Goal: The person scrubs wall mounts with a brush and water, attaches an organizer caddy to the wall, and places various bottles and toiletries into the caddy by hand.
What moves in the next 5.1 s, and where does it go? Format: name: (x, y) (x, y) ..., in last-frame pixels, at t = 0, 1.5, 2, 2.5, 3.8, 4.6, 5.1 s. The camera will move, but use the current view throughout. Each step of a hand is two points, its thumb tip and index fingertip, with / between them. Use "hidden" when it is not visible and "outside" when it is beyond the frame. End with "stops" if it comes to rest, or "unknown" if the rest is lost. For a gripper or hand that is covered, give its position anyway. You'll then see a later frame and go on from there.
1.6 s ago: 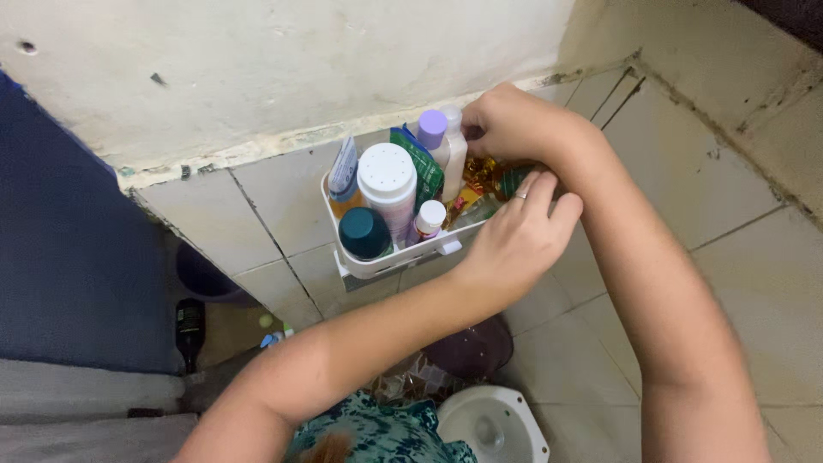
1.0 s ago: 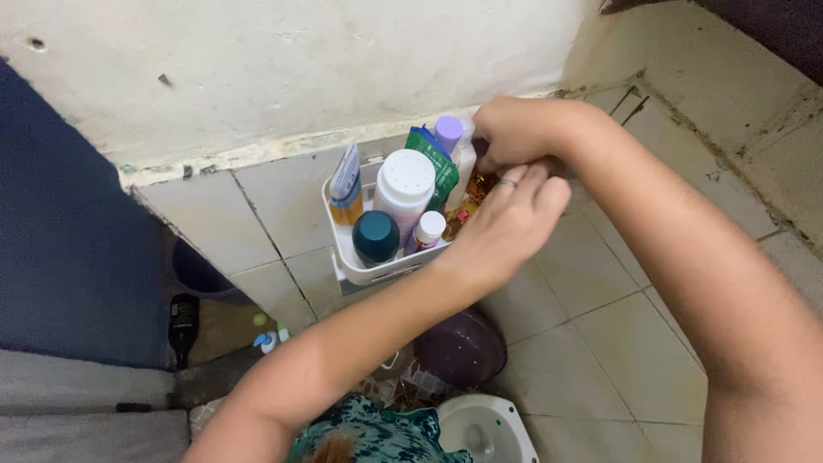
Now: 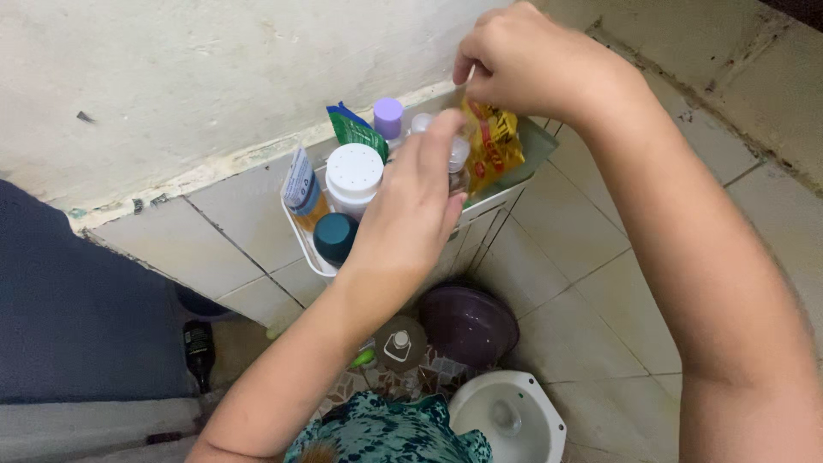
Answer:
gold keratin sachet: (490, 141) (567, 150) (582, 282) (526, 417) outside outside outside
clear bottle of brown liquid: (457, 174) hidden (421, 164) (421, 164) hidden hidden hidden
left hand: (458, 199)/(456, 120) (526, 201)/(496, 111) (526, 283)/(540, 255) (500, 417)/(528, 394) outside outside outside
right hand: (482, 86)/(468, 79) (632, 64)/(624, 73) (618, 205)/(619, 202) (561, 375)/(559, 361) outside outside outside

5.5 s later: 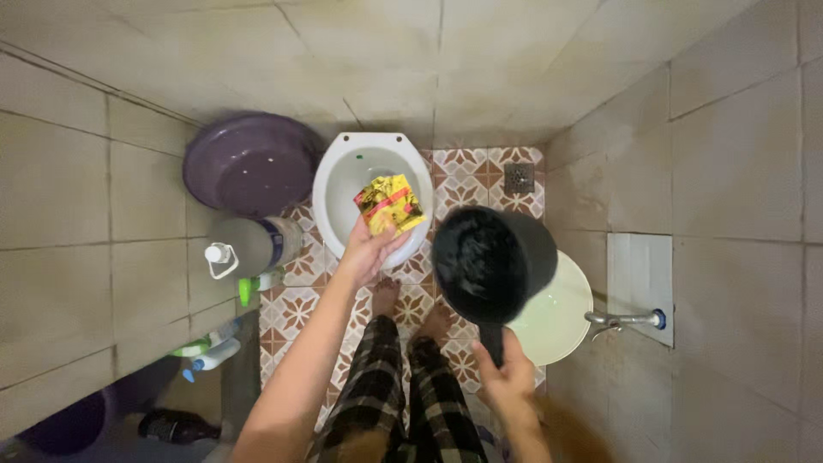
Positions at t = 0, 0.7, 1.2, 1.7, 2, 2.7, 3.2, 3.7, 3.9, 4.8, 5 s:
gold keratin sachet: (390, 205) (369, 186) (365, 181) (368, 184) (373, 192) (376, 193) (381, 182) (387, 171) (386, 169) (412, 187) (409, 195)
black water dipper: (491, 264) (441, 191) (434, 173) (428, 163) (421, 160) (418, 159) (399, 168) (471, 180) (459, 187) (515, 289) (509, 294)
left hand: (389, 226)/(385, 201) (382, 213)/(375, 186) (374, 195)/(374, 182) (379, 198)/(369, 177) (365, 182)/(375, 177) (378, 187)/(381, 184) (378, 194)/(375, 172) (382, 186)/(390, 174) (395, 196)/(394, 178) (411, 211)/(412, 194) (413, 213)/(411, 198)
right hand: (473, 345)/(483, 334) (419, 281)/(441, 273) (416, 271)/(438, 256) (411, 263)/(434, 249) (409, 263)/(431, 253) (408, 265)/(428, 253) (419, 271)/(432, 246) (436, 275)/(452, 265) (439, 284)/(453, 272) (491, 316)/(504, 323) (490, 311)/(507, 313)

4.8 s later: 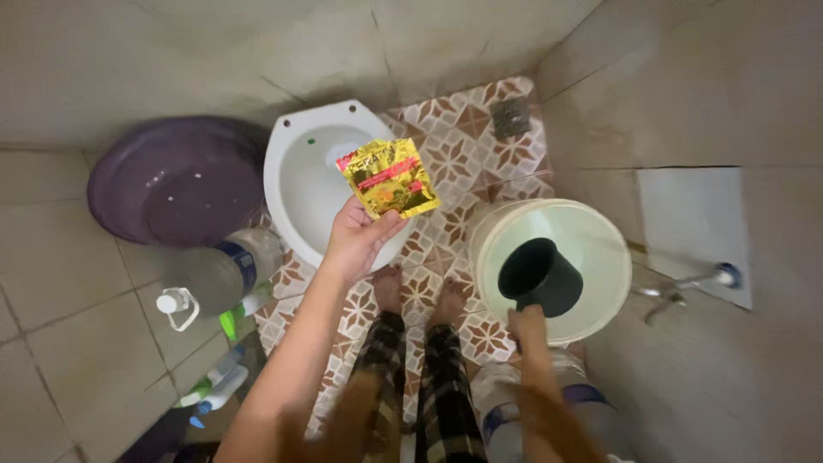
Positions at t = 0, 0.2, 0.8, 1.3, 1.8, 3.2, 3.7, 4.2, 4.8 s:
gold keratin sachet: (388, 179) (387, 187) (377, 212) (372, 203) (373, 203) (392, 255) (385, 298) outside hidden
black water dipper: (540, 277) (531, 278) (531, 286) (450, 263) (435, 244) (544, 317) (516, 321) hidden hidden
left hand: (392, 215)/(389, 188) (395, 212)/(390, 190) (388, 219)/(382, 207) (386, 221)/(379, 207) (381, 223)/(384, 207) (381, 262)/(376, 247) (375, 307)/(367, 302) outside unknown
right hand: (512, 308)/(527, 314) (508, 296)/(528, 295) (505, 345)/(513, 344) (419, 340)/(435, 328) (401, 320)/(416, 303) (528, 338)/(525, 342) (539, 323)/(539, 309) outside unknown

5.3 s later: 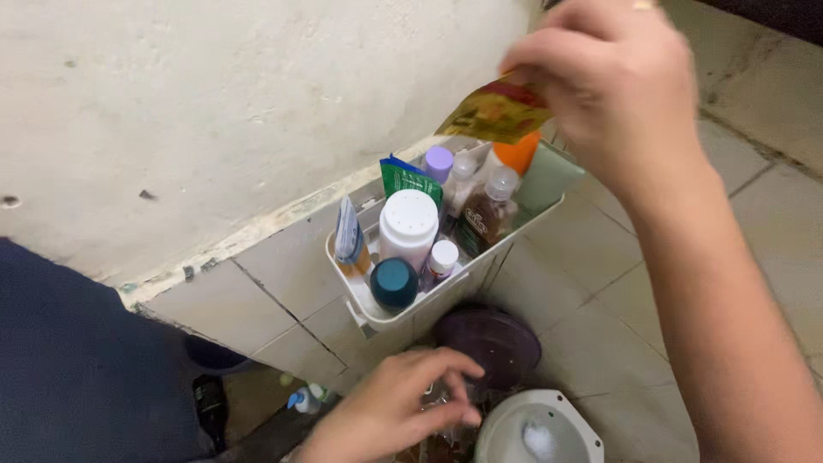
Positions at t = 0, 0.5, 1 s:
gold keratin sachet: (496, 113) (450, 138) (417, 156)
left hand: (460, 409)/(468, 374) (382, 169)/(381, 124) (383, 168)/(389, 145)
right hand: (558, 84)/(536, 70) (440, 137)/(426, 130) (440, 146)/(413, 139)

